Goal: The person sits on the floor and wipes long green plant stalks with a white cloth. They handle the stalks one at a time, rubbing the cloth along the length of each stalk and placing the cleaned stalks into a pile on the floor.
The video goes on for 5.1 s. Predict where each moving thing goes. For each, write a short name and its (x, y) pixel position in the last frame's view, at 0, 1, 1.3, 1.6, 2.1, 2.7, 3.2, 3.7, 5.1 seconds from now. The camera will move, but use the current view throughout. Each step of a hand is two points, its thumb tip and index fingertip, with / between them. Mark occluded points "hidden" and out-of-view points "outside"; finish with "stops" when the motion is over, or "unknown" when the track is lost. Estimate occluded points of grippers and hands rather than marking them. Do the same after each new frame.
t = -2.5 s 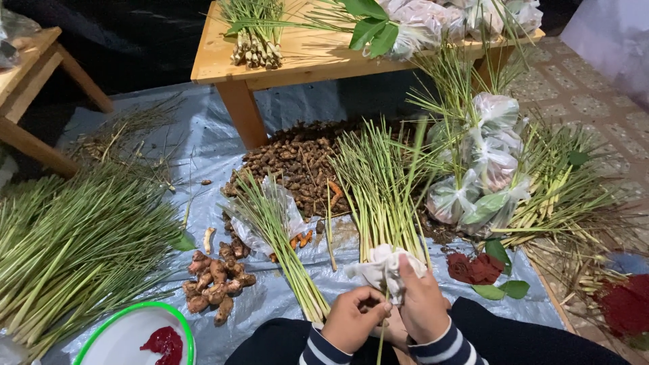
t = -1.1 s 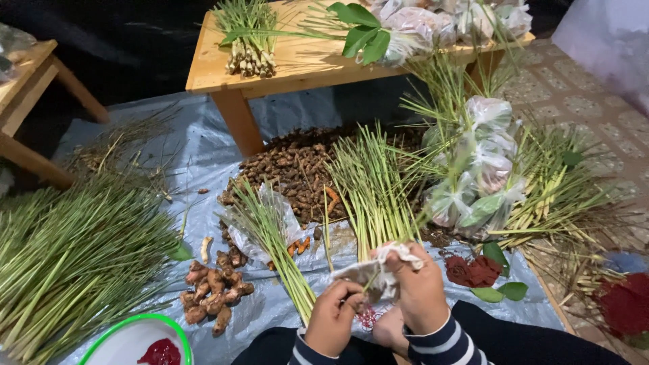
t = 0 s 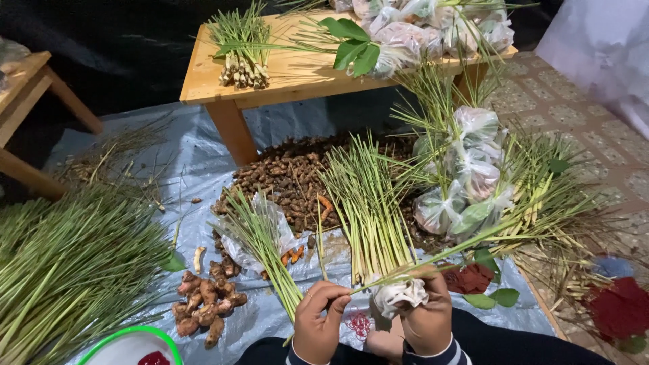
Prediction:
white cloth: (399, 296) (398, 302) (392, 286) (383, 290) (418, 270) (390, 285) (375, 281) (380, 283) (464, 248)
long green lemongrass stalk: (411, 271) (404, 272) (408, 269) (400, 263) (386, 260) (385, 262) (387, 261) (394, 263) (344, 254)
left hand: (347, 295)/(351, 291) (357, 294)/(362, 284) (358, 293)/(363, 284) (354, 290)/(358, 280) (350, 286)/(356, 280) (354, 290)/(357, 284) (355, 291)/(360, 285) (361, 294)/(366, 291) (320, 287)/(321, 280)
right hand: (392, 293)/(408, 278) (404, 293)/(408, 272) (393, 304)/(397, 273) (405, 266)/(379, 263) (415, 264)/(424, 262) (408, 276)/(391, 264) (394, 284)/(393, 257) (392, 281)/(402, 257) (496, 253)/(479, 225)

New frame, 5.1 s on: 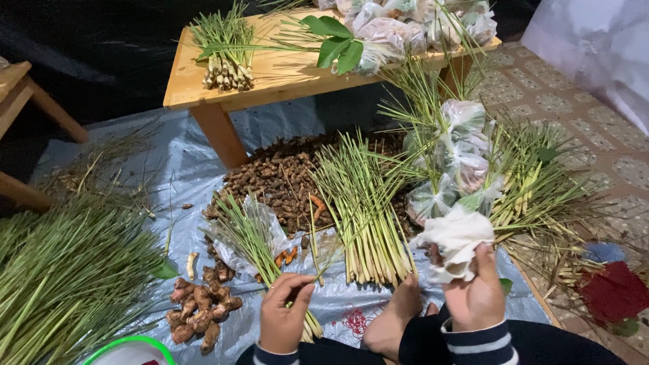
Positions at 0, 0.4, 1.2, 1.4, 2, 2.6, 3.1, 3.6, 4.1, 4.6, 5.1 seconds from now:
white cloth: (453, 241) (375, 278) (370, 286) (368, 291) (372, 292) (370, 296) (409, 283) (389, 288) (369, 307) (364, 308) (406, 282)
long green lemongrass stalk: (335, 253) (362, 251) (368, 264) (372, 265) (370, 270) (383, 273) (361, 268) (368, 265) (372, 272) (386, 277) (411, 273)
left hand: (312, 288)/(312, 281) (331, 289)/(330, 283) (346, 298)/(345, 290) (348, 299)/(349, 294) (351, 302)/(352, 296) (350, 302)/(351, 296) (323, 297)/(323, 289) (331, 298)/(335, 290) (337, 301)/(340, 294) (350, 305)/(353, 302) (348, 311)/(353, 311)
right hand: (484, 244)/(467, 217) (392, 277)/(393, 265) (374, 288)/(383, 277) (373, 289)/(383, 274) (371, 288)/(385, 269) (372, 296)/(382, 277) (427, 273)/(433, 258) (408, 267)/(384, 261) (370, 301)/(404, 274) (367, 296)/(384, 274) (418, 277)/(436, 263)

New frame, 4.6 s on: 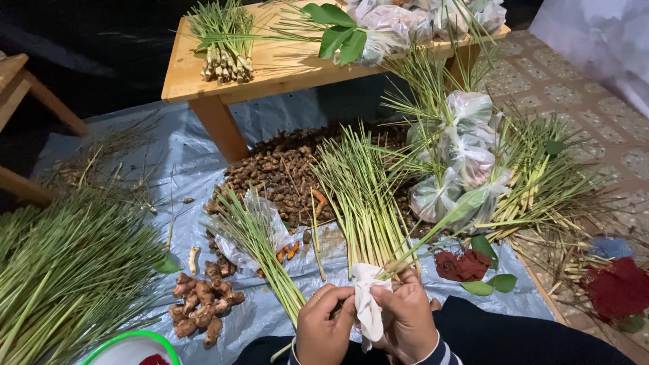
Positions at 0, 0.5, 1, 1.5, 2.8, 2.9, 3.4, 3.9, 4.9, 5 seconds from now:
white cloth: (369, 299) (411, 274) (475, 246) (393, 265) (380, 256) (384, 251) (397, 235) (350, 291) (346, 302) (324, 334)
long green lemongrass stalk: (391, 269) (417, 265) (410, 272) (303, 251) (411, 210) (408, 208) (416, 201) (308, 217) (250, 243) (262, 242)
left hand: (355, 296)/(358, 293) (353, 302)/(358, 302) (349, 299)/(351, 298) (317, 277)/(314, 277) (368, 313)/(366, 306) (366, 309)/(367, 309) (361, 301)/(368, 303) (324, 276)/(319, 260) (285, 269)/(293, 271) (289, 271)/(295, 266)
right hand: (372, 288)/(389, 266) (423, 268)/(442, 255) (498, 234)/(481, 224) (410, 248)/(410, 247) (389, 240)/(390, 230) (392, 234)/(392, 224) (411, 220)/(402, 202) (347, 276)/(348, 270) (353, 280)/(410, 270) (317, 325)/(311, 298)

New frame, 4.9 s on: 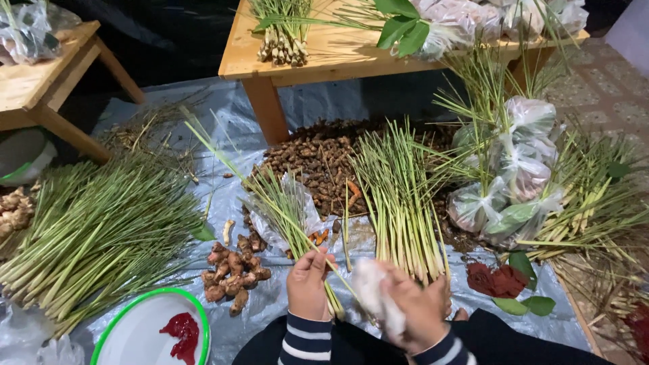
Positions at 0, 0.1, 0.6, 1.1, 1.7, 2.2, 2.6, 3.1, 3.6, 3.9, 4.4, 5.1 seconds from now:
white cloth: (376, 296) (352, 323) (358, 330) (389, 309) (358, 337) (387, 275) (377, 283) (414, 258) (424, 255) (431, 251) (489, 215) (416, 286)
long green lemongrass stalk: (289, 223) (300, 223) (302, 226) (273, 233) (293, 232) (364, 237) (402, 231) (431, 243) (437, 251) (439, 253) (469, 252) (325, 231)
left hand: (319, 253)/(327, 257) (323, 256)/(329, 252) (326, 254)/(333, 263) (292, 253)/(301, 253) (311, 254)/(318, 259) (366, 280)/(374, 289) (385, 291)/(393, 291) (408, 311)/(410, 319) (412, 316)/(412, 328) (413, 319)/(412, 335) (411, 336)/(412, 342) (345, 267)/(347, 260)
right hand: (387, 275)/(446, 275) (346, 312)/(341, 286) (355, 309)/(351, 301) (392, 293)/(386, 279) (350, 314)/(345, 309) (395, 278)/(399, 236) (384, 272)/(390, 240) (428, 245)/(432, 221) (440, 243)/(444, 220) (447, 238)/(452, 216) (520, 198)/(520, 178) (440, 268)/(412, 258)

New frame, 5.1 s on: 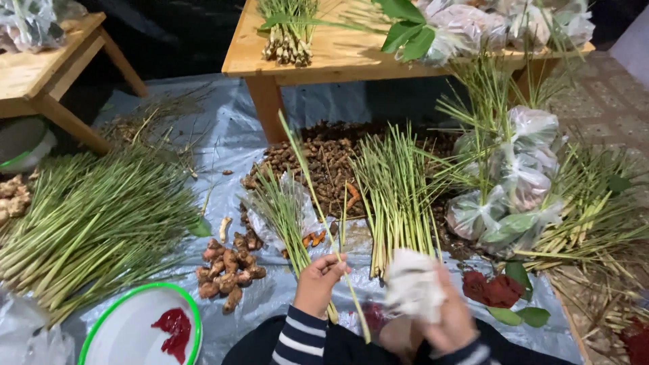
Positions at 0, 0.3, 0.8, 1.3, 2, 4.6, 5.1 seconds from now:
white cloth: (414, 285) (335, 313) (404, 333) (412, 336) (427, 331) hidden (457, 328)
long green lemongrass stalk: (326, 228) (317, 236) (287, 237) (289, 256) (293, 255) hidden hidden
green lemongrass stalk with splayed leaves: hidden hidden hidden hidden hidden (386, 232) (375, 266)
left hand: (345, 265)/(347, 257) (327, 266)/(330, 259) (296, 260)/(300, 262) (298, 280)/(302, 281) (314, 273)/(291, 263) (390, 257)/(388, 259) (374, 338)/(376, 326)
right hand: (439, 269)/(411, 258) (337, 296)/(335, 274) (412, 317)/(409, 303) (421, 315)/(418, 302) (444, 311)/(422, 302) unknown

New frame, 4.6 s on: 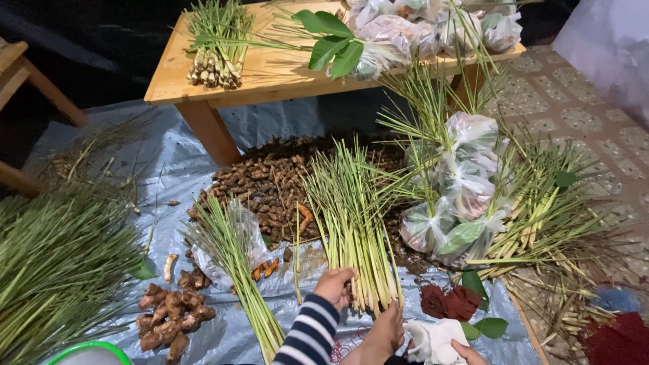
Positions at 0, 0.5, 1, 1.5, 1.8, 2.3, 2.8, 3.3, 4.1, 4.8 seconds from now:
white cloth: hidden (425, 334) (413, 348) (311, 363) (328, 362) (349, 357) (342, 343) outside (319, 343) (315, 345)
green lemongrass stalk with splayed leaves: (348, 243) (335, 281) (280, 275) (265, 283) (259, 306) (242, 318) (265, 305) (278, 313) (293, 307) (292, 311)
left hand: (353, 269)/(353, 271) (337, 359)/(340, 344) (316, 353)/(311, 322) (304, 337)/(301, 314) (283, 323)/(294, 332) (255, 329)/(265, 317) (297, 333)/(298, 323) (285, 326)/(286, 320) (301, 343)/(301, 333) (308, 347)/(306, 340)

